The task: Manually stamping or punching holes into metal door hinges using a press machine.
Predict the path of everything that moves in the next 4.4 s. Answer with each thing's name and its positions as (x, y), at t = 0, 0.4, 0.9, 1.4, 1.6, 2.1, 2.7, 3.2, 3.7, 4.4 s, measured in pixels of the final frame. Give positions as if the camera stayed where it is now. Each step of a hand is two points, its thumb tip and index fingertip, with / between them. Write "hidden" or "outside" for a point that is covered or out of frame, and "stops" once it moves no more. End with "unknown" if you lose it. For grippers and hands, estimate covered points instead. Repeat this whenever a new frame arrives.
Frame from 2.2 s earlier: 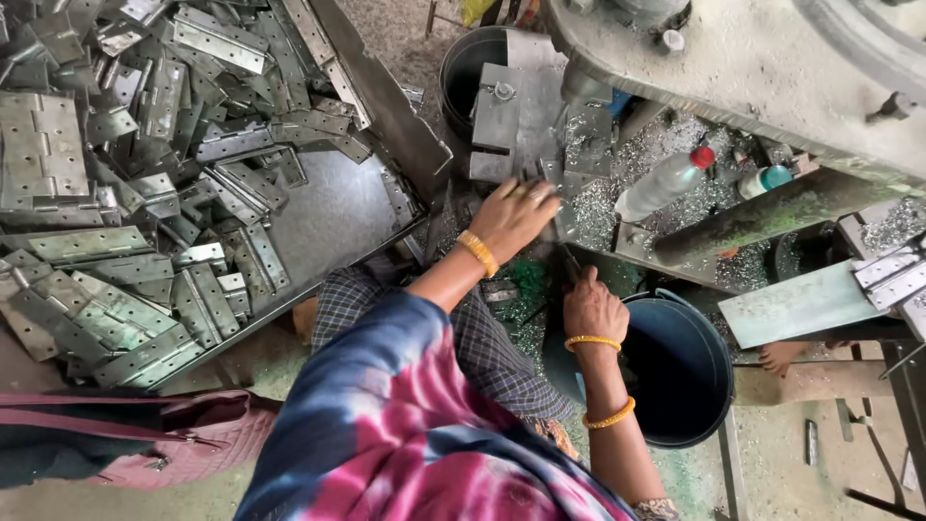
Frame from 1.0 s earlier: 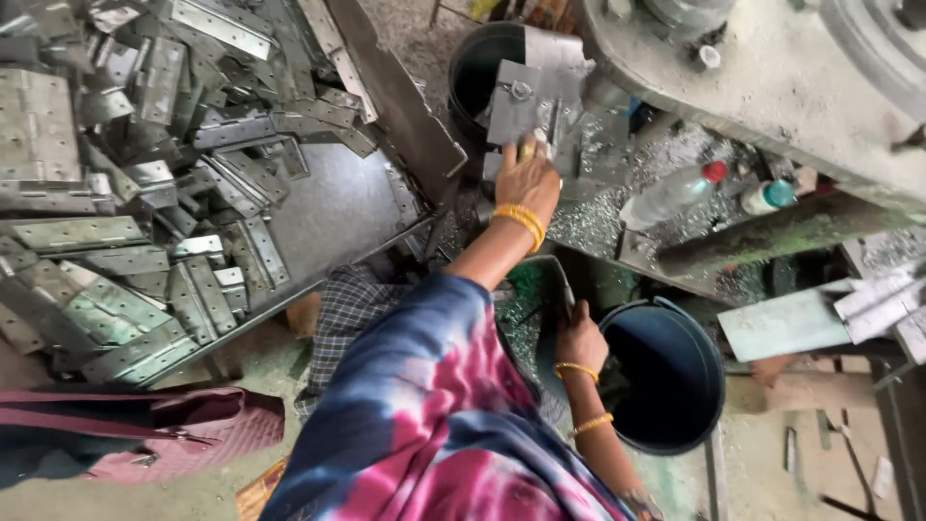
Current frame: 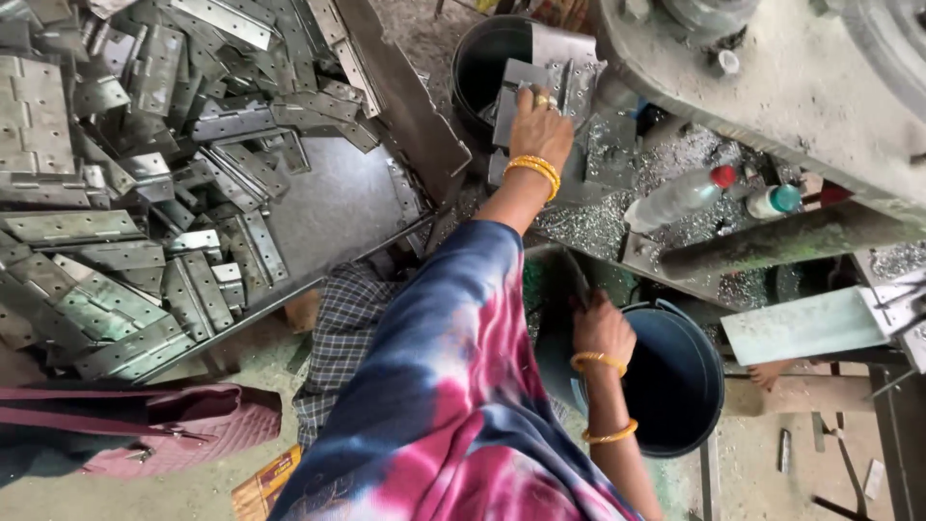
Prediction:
bent metal press lever: (577, 278) (590, 302) (596, 316) (577, 277) (571, 275) (584, 262) (580, 277) (579, 275) (584, 273) (585, 264)
steel door hinge: hidden hidden hidden (354, 208) (469, 177) (559, 153) (567, 116) (568, 118) (569, 86) hidden
left hand: (562, 125)/(556, 136) (494, 157)/(507, 124) (365, 138)/(364, 136) (342, 201)/(344, 195) (453, 171)/(458, 151) (551, 193)/(549, 183) (563, 174)/(554, 169) (562, 170)/(554, 169) (568, 126)/(558, 132) (590, 193)/(602, 184)
right hand: (576, 301)/(593, 305) (579, 326)/(595, 328) (582, 339)/(599, 350) (567, 301)/(582, 305) (564, 300)/(580, 305) (586, 283)/(604, 284) (581, 304)/(595, 305) (576, 299)/(590, 301) (582, 293)/(601, 297) (584, 291)/(604, 292)

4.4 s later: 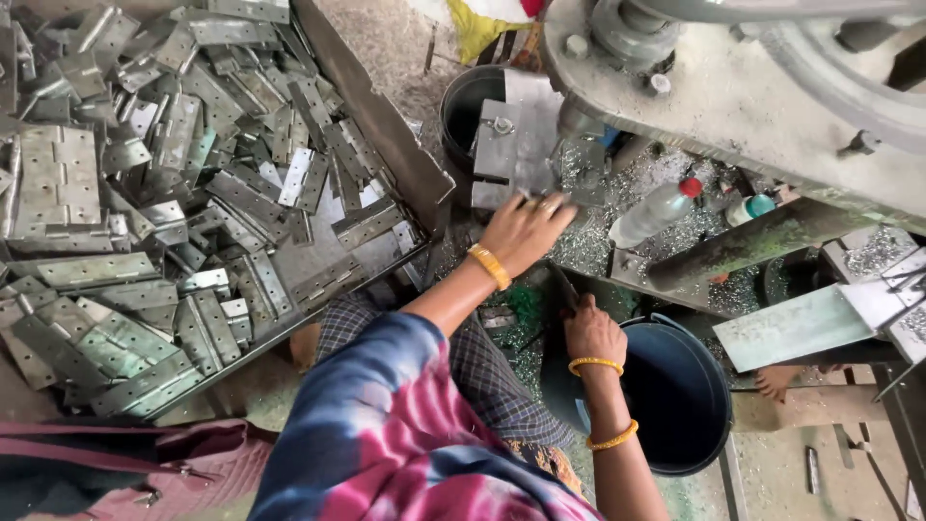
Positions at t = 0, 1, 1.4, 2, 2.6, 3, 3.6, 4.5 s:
bent metal press lever: (564, 285) (563, 292) (564, 296) (558, 315) (585, 326) (571, 314) (566, 277) (565, 296)
steel door hinge: (564, 203) (526, 171) (526, 160) (522, 138) stops
steel door hinge: (304, 178) (304, 178) (304, 178) (304, 178) (311, 194) (295, 232) (524, 195) (519, 185)
left hand: (555, 218)/(566, 209) (524, 208)/(521, 213) (528, 200)/(523, 194) (529, 171)/(522, 177) (318, 212)/(298, 198) (317, 244)/(308, 234) (535, 227)/(535, 219) (531, 222)/(527, 223)
right hand: (566, 311)/(586, 311) (562, 315)/(582, 316) (560, 312)/(576, 314) (557, 339)/(573, 341) (580, 357)/(596, 355) (565, 337)/(581, 342) (576, 303)/(595, 302) (566, 314)/(585, 313)

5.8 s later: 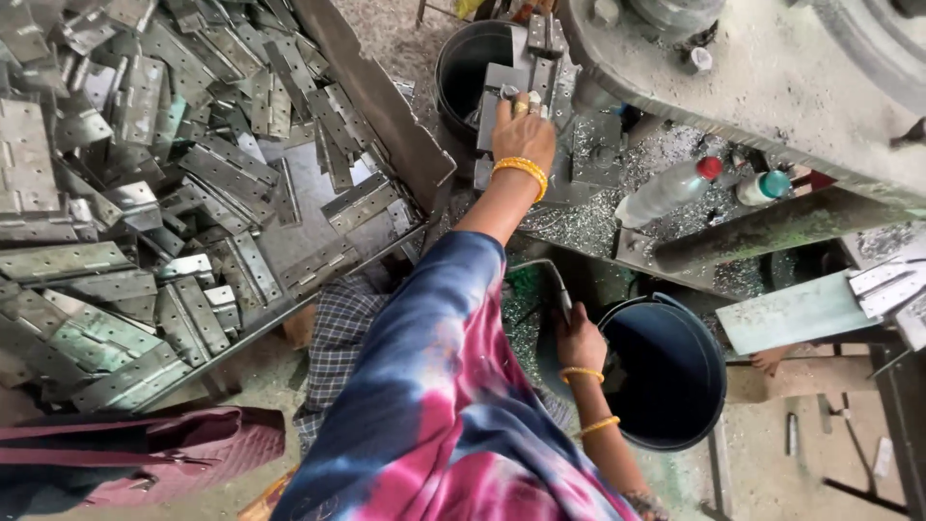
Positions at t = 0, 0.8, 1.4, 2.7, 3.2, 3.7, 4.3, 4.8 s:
bent metal press lever: (561, 289) (577, 273) (563, 284) (571, 290) (566, 300) (572, 298) (580, 306) (564, 296)
steel door hinge: hidden (565, 146) (536, 158) (543, 137) (548, 107) (541, 113) stops
steel door hinge: (359, 203) (359, 203) (359, 203) (359, 203) (359, 203) (359, 203) (371, 221) (355, 234)
left hand: (544, 132)/(542, 142) (572, 172)/(565, 165) (534, 203)/(532, 205) (548, 185)/(541, 189) (558, 145)/(552, 151) (340, 236)/(326, 216) (389, 217)/(388, 208) (340, 204)/(339, 201)
right hand: (562, 314)/(580, 311) (588, 298)/(598, 295) (575, 310)/(590, 314) (570, 322)/(584, 325) (565, 322)/(583, 328) (568, 329)/(589, 340) (579, 333)/(598, 342) (560, 323)/(575, 327)

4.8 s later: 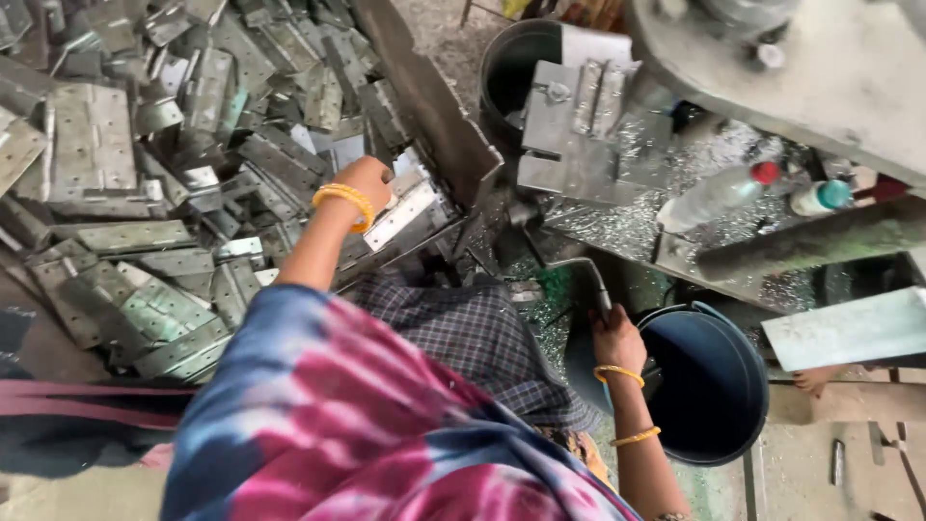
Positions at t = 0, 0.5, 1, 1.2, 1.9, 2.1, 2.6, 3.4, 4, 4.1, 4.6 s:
bent metal press lever: (600, 287) (603, 271) (607, 273) (595, 288) (605, 278) (595, 288) (608, 260) (592, 279) (601, 276) (607, 272) (593, 296)
steel door hinge: (401, 211) (590, 154) (588, 134) (589, 117) (597, 85) (602, 76) hidden hidden hidden hidden hidden
steel door hinge: hidden hidden hidden hidden hidden hidden (609, 170) (576, 146) (584, 127) (584, 113) (582, 99)
left hand: (384, 185)/(383, 182) (579, 202)/(574, 195) (579, 182)/(568, 180) (583, 181)/(576, 175) (581, 130)/(575, 139) (586, 126)/(585, 120) (600, 196)/(617, 186) (578, 180)/(570, 177) (574, 176)/(569, 180) (581, 169)/(571, 177) (583, 139)/(575, 144)
right hand: (595, 314)/(610, 319) (604, 300)/(624, 301) (610, 298)/(627, 298) (592, 318)/(607, 318) (605, 305)/(620, 308) (591, 314)/(605, 317) (603, 282)/(627, 283) (592, 307)/(609, 312) (603, 308)/(619, 308) (604, 288)/(625, 298) (590, 323)/(606, 329)

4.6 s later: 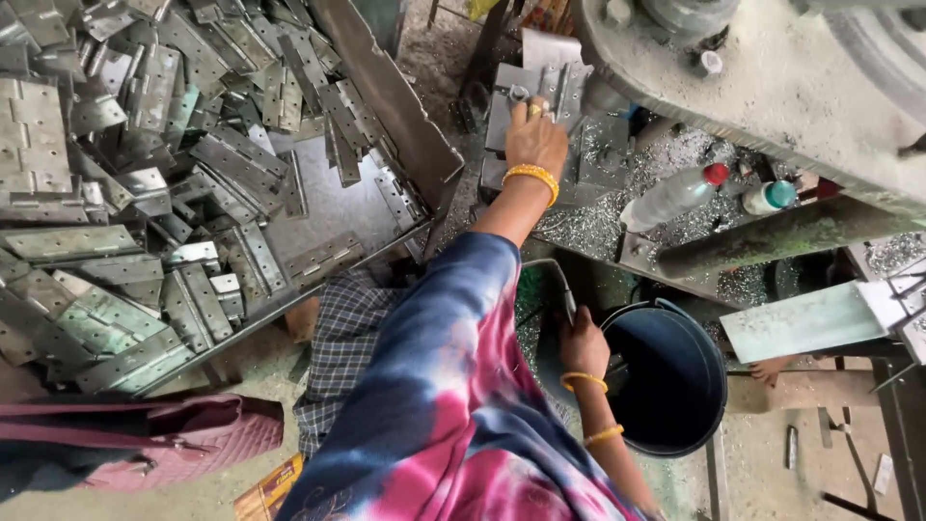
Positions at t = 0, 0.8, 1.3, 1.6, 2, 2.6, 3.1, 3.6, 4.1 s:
bent metal press lever: (566, 289) (574, 289) (572, 280) (571, 273) (566, 275) (574, 274) (582, 273) (576, 262) (580, 260)
steel door hinge: (324, 259) (338, 243) (399, 191) (564, 159) (572, 127) (567, 118) (571, 83) hidden hidden
steel door hinge: hidden hidden hidden hidden hidden hidden hidden (563, 159) (561, 139)
left hand: (559, 132)/(551, 138) (368, 262)/(350, 210) (388, 211)/(387, 186) (569, 203)/(570, 182) (554, 167)/(552, 165) (550, 172)/(544, 172) (556, 126)/(550, 133) (537, 208)/(545, 174) (565, 174)/(561, 171)
right hand: (563, 315)/(578, 321) (571, 317)/(589, 326) (565, 305)/(581, 315) (568, 296)/(585, 298) (571, 299)/(581, 307) (569, 296)/(586, 300) (575, 297)/(595, 302) (573, 289)/(597, 287) (575, 284)/(597, 277)

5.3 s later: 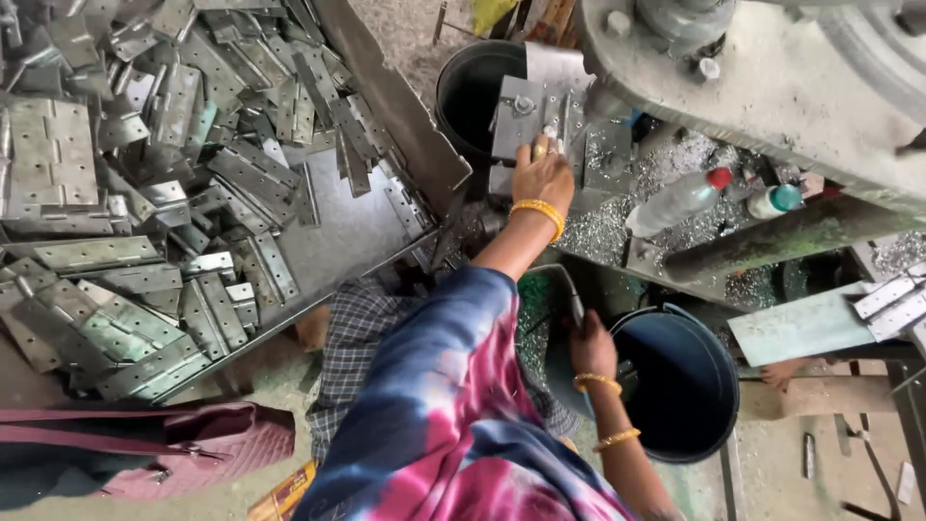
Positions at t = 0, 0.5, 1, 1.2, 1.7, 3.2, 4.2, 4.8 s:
bent metal press lever: (572, 294) (579, 294) (610, 291) (618, 307) (599, 264) (640, 317) (589, 273) (591, 272)
steel door hinge: (561, 124) (573, 99) (571, 108) stops
steel door hinge: hidden hidden (373, 149) (375, 152) (367, 223) hidden hidden hidden
steel door hinge: hidden hidden hidden hidden hidden (394, 142) (570, 163) (567, 131)
left hand: (560, 167)/(557, 168) (569, 139)/(562, 148) (389, 165)/(366, 153) (386, 162)/(353, 149) (350, 224)/(351, 219) (377, 166)/(374, 156) (580, 212)/(580, 188) (561, 183)/(556, 186)
right hand: (574, 305)/(590, 314) (570, 316)/(586, 323) (622, 307)/(641, 299) (631, 329)/(657, 304) (609, 293)/(638, 294) (639, 349)/(662, 342) (586, 296)/(607, 285) (590, 286)/(608, 294)

